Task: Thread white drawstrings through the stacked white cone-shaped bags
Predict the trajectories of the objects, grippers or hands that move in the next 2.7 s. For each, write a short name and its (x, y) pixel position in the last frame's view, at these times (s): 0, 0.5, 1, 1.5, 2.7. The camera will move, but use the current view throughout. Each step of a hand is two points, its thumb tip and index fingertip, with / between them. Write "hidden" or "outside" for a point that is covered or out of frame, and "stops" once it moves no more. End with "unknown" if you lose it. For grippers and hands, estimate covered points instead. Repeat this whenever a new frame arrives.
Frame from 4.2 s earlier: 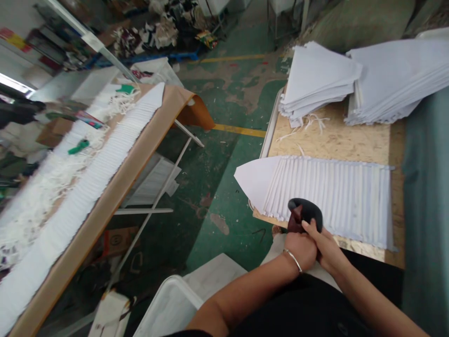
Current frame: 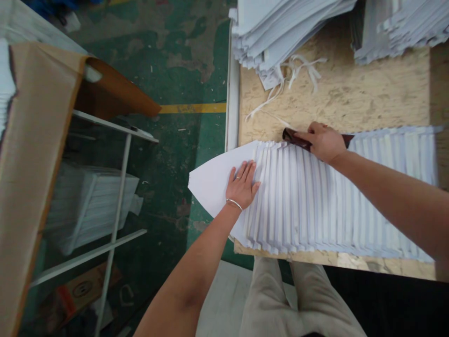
dark brown leather-like piece: hidden (329, 161) (347, 169) (389, 252) hidden

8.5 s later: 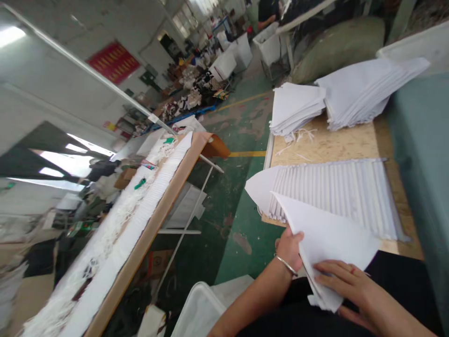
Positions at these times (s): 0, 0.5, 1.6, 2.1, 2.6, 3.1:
white cone-shaped fabric bag: (326, 243) (232, 215) (260, 195) (241, 185) (256, 177) (266, 160)
left hand: (308, 235)/(304, 224) (214, 217)/(221, 211) (211, 185)/(223, 187) (232, 181)/(235, 179) (253, 167)/(257, 167) unknown
right hand: (336, 302)/(313, 278) (254, 206)/(263, 193) (269, 200)/(271, 198) (261, 188)/(263, 186) (253, 194)/(258, 197) (258, 177)/(260, 179)

